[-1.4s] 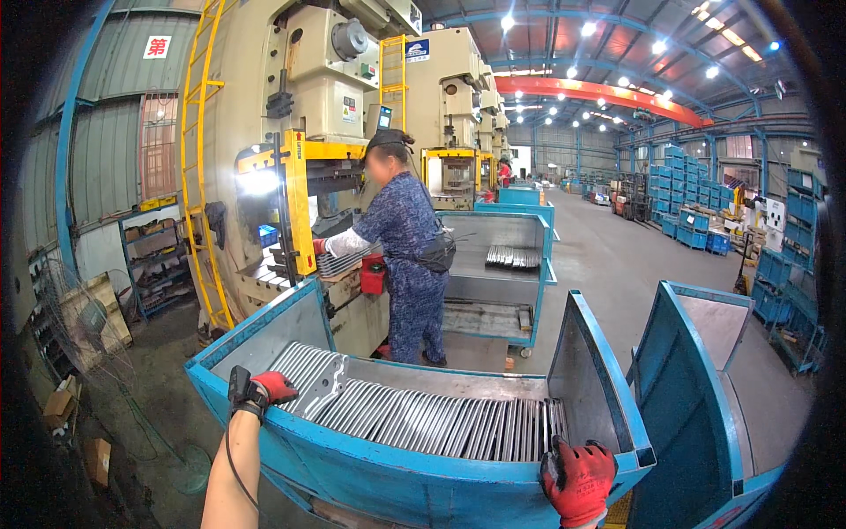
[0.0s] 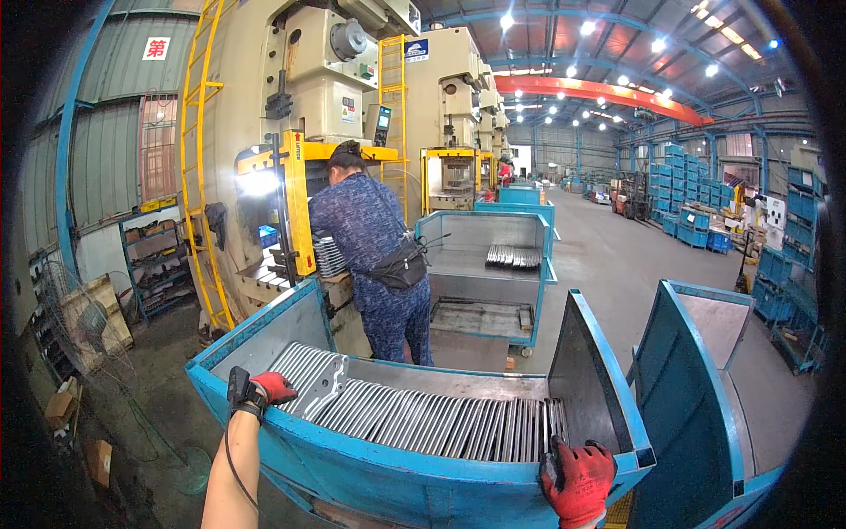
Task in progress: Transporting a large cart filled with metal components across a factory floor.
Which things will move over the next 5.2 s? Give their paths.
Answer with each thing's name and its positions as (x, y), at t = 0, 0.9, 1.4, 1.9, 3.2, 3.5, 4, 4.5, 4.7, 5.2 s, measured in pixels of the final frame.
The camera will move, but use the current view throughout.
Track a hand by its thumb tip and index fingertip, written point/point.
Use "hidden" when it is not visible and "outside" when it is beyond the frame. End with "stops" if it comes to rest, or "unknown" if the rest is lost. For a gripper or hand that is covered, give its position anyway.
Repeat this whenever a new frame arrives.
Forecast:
left hand: (297, 396)/(288, 389) (295, 396)/(287, 388) (296, 395)/(287, 388) (296, 396)/(286, 388) (297, 394)/(287, 387) (297, 396)/(286, 387) (296, 397)/(287, 387) (296, 392)/(283, 374) (293, 389)/(275, 366) (291, 379)/(268, 355)

